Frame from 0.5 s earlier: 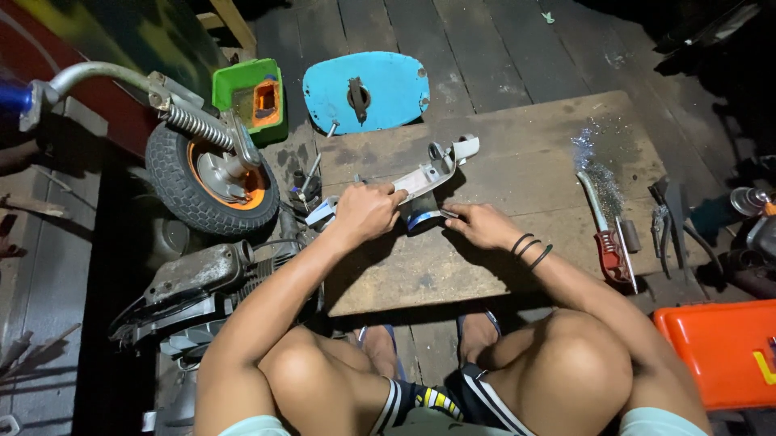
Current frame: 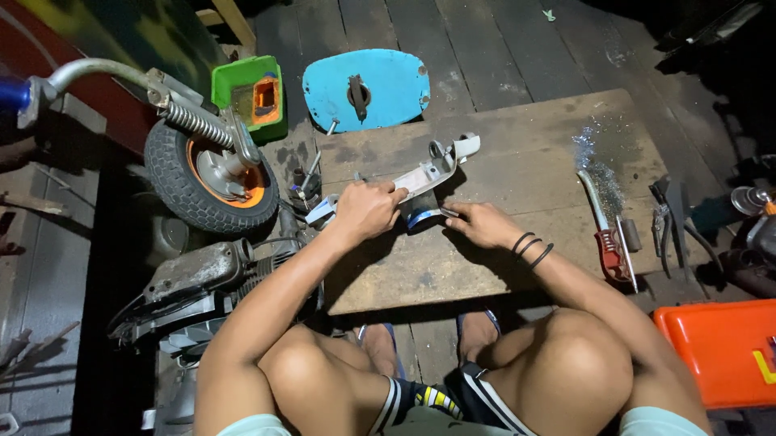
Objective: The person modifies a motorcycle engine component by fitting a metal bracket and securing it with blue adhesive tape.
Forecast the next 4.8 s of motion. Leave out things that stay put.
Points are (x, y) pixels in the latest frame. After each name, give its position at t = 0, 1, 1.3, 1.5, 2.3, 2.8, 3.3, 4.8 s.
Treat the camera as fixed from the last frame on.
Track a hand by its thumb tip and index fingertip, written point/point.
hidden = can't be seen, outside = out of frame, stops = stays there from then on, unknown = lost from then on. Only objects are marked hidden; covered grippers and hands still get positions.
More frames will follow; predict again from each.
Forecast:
metal socket wrench: (467, 219) (467, 219) (467, 219) (467, 219) (468, 217) (462, 218) (469, 224) (479, 232)

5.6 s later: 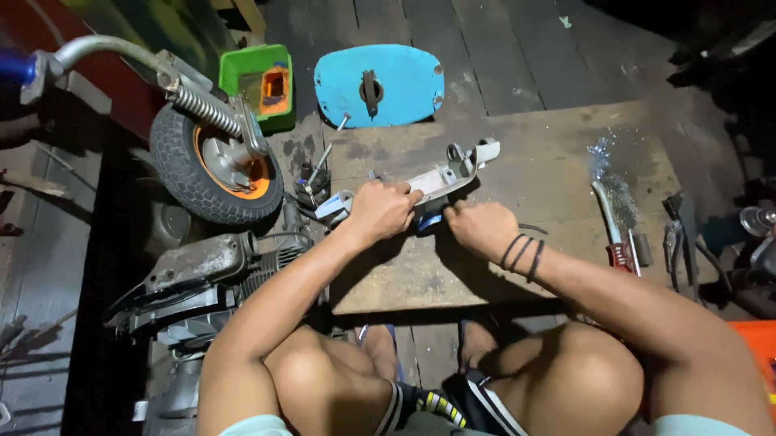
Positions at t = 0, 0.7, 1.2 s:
silver metal bracket with blue-white cylinder: (424, 188) (434, 167) (434, 139)
metal socket wrench: (492, 219) (512, 209) (531, 205)
left hand: (409, 211)/(411, 197) (419, 188)/(420, 176) (434, 158)/(431, 138)
right hand: (462, 219)/(457, 215) (476, 204)/(476, 191) (510, 200)/(510, 188)

